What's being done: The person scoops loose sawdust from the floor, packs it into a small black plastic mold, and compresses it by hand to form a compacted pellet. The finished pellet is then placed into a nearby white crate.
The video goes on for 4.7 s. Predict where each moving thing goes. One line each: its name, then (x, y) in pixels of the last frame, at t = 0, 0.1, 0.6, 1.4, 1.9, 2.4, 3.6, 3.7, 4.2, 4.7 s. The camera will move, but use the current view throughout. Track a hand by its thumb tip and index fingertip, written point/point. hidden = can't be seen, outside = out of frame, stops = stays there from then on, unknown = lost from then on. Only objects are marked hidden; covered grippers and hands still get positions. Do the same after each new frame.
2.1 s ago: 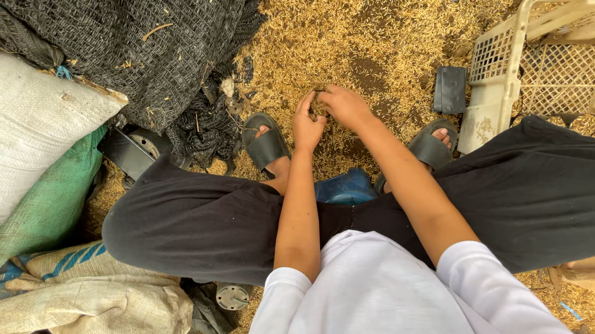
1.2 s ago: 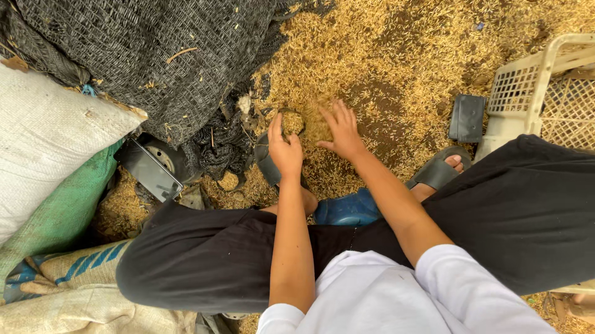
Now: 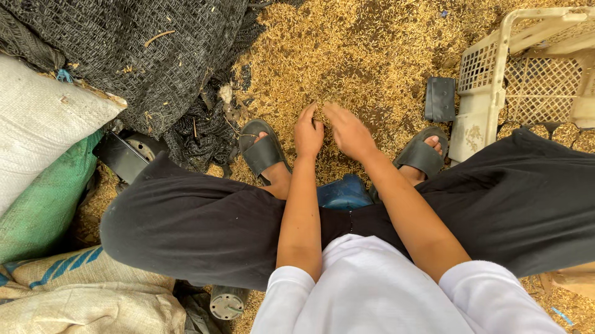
small black plastic mold: (323, 118) (322, 121) (322, 117) (304, 121) (310, 120) (333, 123) (331, 120) (331, 120) (324, 123) (325, 125)
left hand: (317, 119)/(315, 99) (315, 119)/(315, 99) (313, 125)/(306, 108) (287, 120)/(290, 110) (301, 120)/(292, 105) (320, 109)/(323, 103) (319, 141)/(319, 140) (324, 132)/(325, 125) (326, 108)/(319, 100) (324, 102)/(316, 109)
right hand: (337, 125)/(326, 108) (334, 134)/(319, 114) (340, 97)/(330, 88) (332, 126)/(348, 93) (351, 116)/(348, 103) (344, 110)/(337, 111) (329, 140)/(322, 137) (333, 130)/(325, 128) (327, 146)/(332, 113) (330, 150)/(331, 115)

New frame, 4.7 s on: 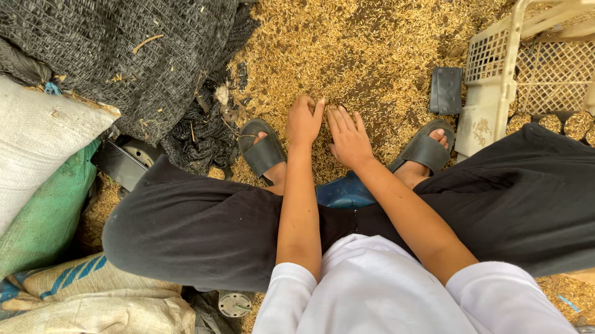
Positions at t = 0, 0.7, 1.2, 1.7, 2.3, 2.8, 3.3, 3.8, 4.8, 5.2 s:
small black plastic mold: (325, 119) (336, 120) stops
left hand: (324, 95)/(316, 102) (336, 116)/(330, 121) (327, 99)/(325, 114) (334, 96)/(338, 92) (341, 106)/(340, 104) (300, 132)/(282, 115) (293, 132)/(287, 104) (316, 156)/(308, 150) (328, 112)/(328, 97) (331, 104)/(329, 91)
right hand: (332, 144)/(331, 109) (340, 141)/(333, 121) (341, 121)/(350, 109) (335, 134)/(340, 109) (337, 150)/(334, 120) (381, 110)/(393, 97) (320, 152)/(347, 135) (318, 145)/(318, 148) (339, 117)/(333, 100) (333, 116)/(332, 110)

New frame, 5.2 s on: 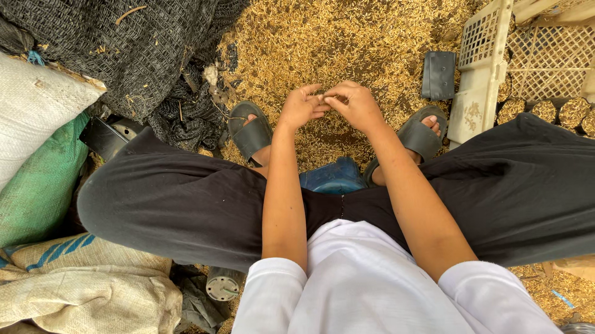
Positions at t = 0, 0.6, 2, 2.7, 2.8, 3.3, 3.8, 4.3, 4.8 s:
small black plastic mold: (329, 102) (328, 107) (338, 109) (328, 109) (331, 111) (330, 120) (326, 120) (330, 117) (332, 114)
left hand: (325, 91)/(324, 78) (324, 98)/(319, 88) (342, 92)/(329, 73) (325, 91)/(330, 80) (334, 92)/(338, 84) (332, 107)/(333, 105) (322, 113)/(322, 110) (339, 104)/(338, 100) (334, 98)/(338, 97)
right hand: (326, 103)/(325, 96) (336, 113)/(339, 119) (344, 106)/(352, 95) (326, 137)/(330, 105) (321, 139)/(332, 105) (319, 148)/(330, 113) (318, 147)/(322, 120) (314, 147)/(326, 116) (331, 136)/(330, 102)

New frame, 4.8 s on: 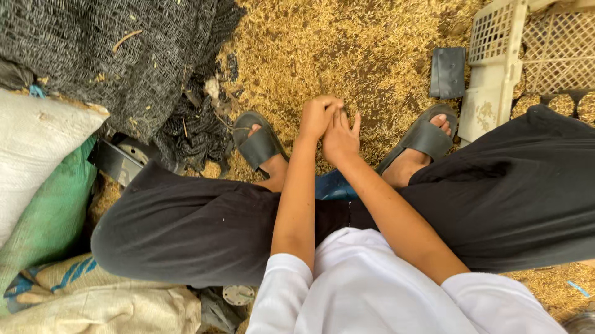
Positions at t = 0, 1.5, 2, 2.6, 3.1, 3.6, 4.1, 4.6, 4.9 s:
small black plastic mold: (337, 113) (348, 97) (348, 97) (348, 97) (348, 97) (345, 97) (345, 91) (354, 87) (356, 94)
left hand: (337, 97)/(341, 96) (305, 120)/(290, 109) (319, 135)/(311, 121) (326, 83)/(317, 66) (322, 103)/(318, 106) (342, 85)/(335, 93) (327, 80)/(323, 81) (349, 105)/(340, 83) (351, 114)/(346, 84)
right hand: (336, 135)/(333, 100) (340, 122)/(346, 117) (315, 130)/(320, 121) (357, 95)/(357, 83) (354, 97)/(362, 81) (351, 123)/(347, 87) (350, 107)/(347, 69) (349, 103)/(352, 70) (349, 110)/(350, 78)

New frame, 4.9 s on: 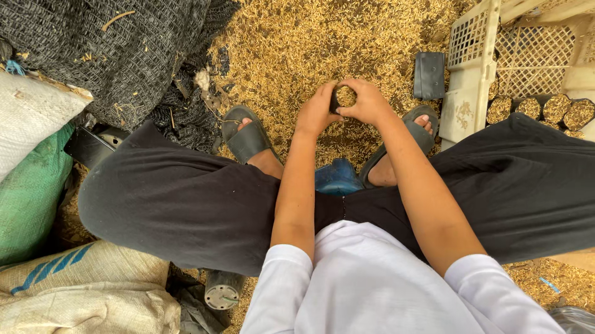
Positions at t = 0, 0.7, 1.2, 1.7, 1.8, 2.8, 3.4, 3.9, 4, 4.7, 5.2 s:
small black plastic mold: (343, 97) (338, 101) (337, 106) (336, 102) (336, 101) (328, 108) (326, 108) (330, 118) (327, 115) (329, 109) (335, 114)
left hand: (338, 117)/(334, 88) (317, 101)/(315, 99) (332, 92)/(326, 100) (332, 103)/(343, 127) (336, 102)/(345, 118) (313, 94)/(323, 104) (321, 87)/(321, 84) (328, 100)/(327, 96) (325, 96)/(325, 92) (319, 94)/(320, 90) (332, 94)/(332, 91)
right hand: (337, 112)/(337, 82) (333, 117)/(346, 79) (351, 133)/(334, 105) (339, 110)/(339, 105) (337, 110)/(335, 105) (328, 102)/(332, 91) (329, 128)/(331, 99) (329, 140)/(328, 115) (331, 135)/(328, 109) (334, 129)/(335, 105) (338, 136)/(331, 107)

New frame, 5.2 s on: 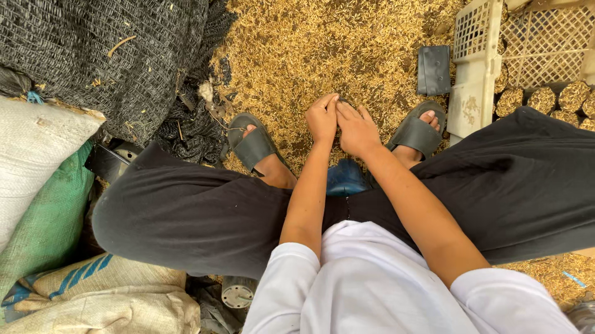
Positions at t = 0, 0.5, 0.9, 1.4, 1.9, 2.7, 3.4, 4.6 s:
small black plastic mold: (340, 113) (338, 110) (338, 110) (338, 110) (343, 109) (347, 104) (345, 104) (325, 114)
left hand: (336, 93)/(336, 90) (306, 124)/(304, 110) (325, 147)/(322, 142) (326, 99)/(324, 87) (342, 106)/(340, 94) (342, 102)/(338, 99) (301, 95)/(283, 75) (322, 97)/(322, 94)
right hand: (345, 134)/(336, 105) (355, 100)/(359, 97) (321, 139)/(325, 142) (351, 110)/(353, 106) (353, 98)/(355, 110) (354, 96)/(355, 84) (358, 98)/(354, 89) (330, 132)/(323, 107)

